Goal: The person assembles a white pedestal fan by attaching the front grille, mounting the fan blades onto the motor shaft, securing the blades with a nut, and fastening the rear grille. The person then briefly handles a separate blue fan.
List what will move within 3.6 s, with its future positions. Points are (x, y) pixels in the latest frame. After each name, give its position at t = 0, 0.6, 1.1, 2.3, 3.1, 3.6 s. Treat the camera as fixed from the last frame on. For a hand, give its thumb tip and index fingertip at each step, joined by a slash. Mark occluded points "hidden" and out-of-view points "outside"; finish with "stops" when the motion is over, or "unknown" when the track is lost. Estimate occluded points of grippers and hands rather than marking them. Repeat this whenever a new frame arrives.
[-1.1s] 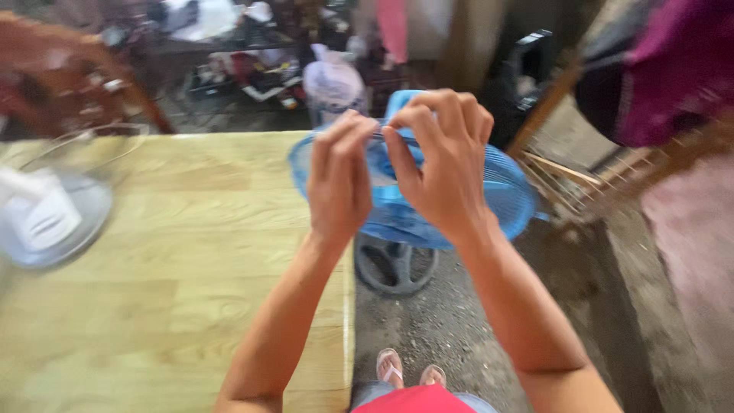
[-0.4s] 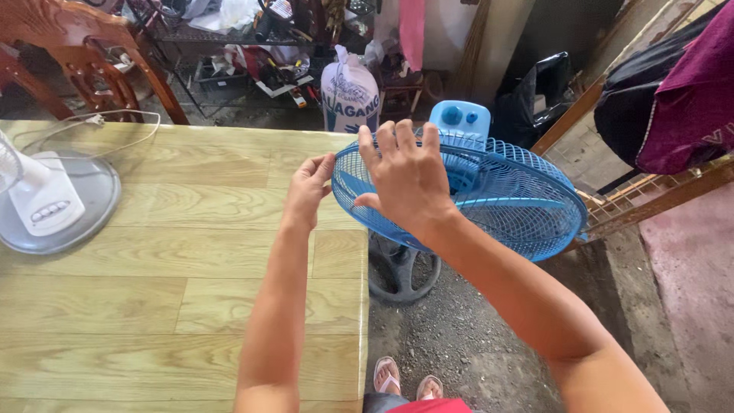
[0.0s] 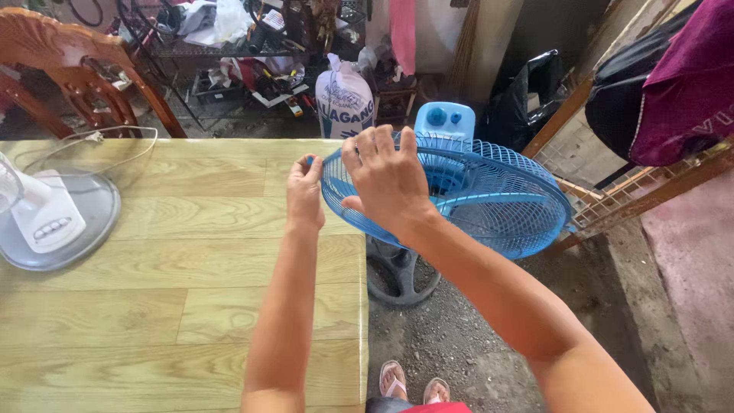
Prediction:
blue pedestal fan: (447, 193) (434, 192) (425, 198) (421, 199) (449, 191) (431, 188)
left hand: (317, 158)/(317, 156) (312, 190)/(332, 183) (327, 217)/(349, 212) (344, 208)/(362, 212) (476, 165)/(499, 146) (463, 155)/(488, 145)
right hand: (348, 203)/(353, 139) (557, 147)/(545, 152) (591, 207)/(566, 187) (580, 209)/(561, 215) (576, 213)/(562, 224) (487, 225)/(477, 228)

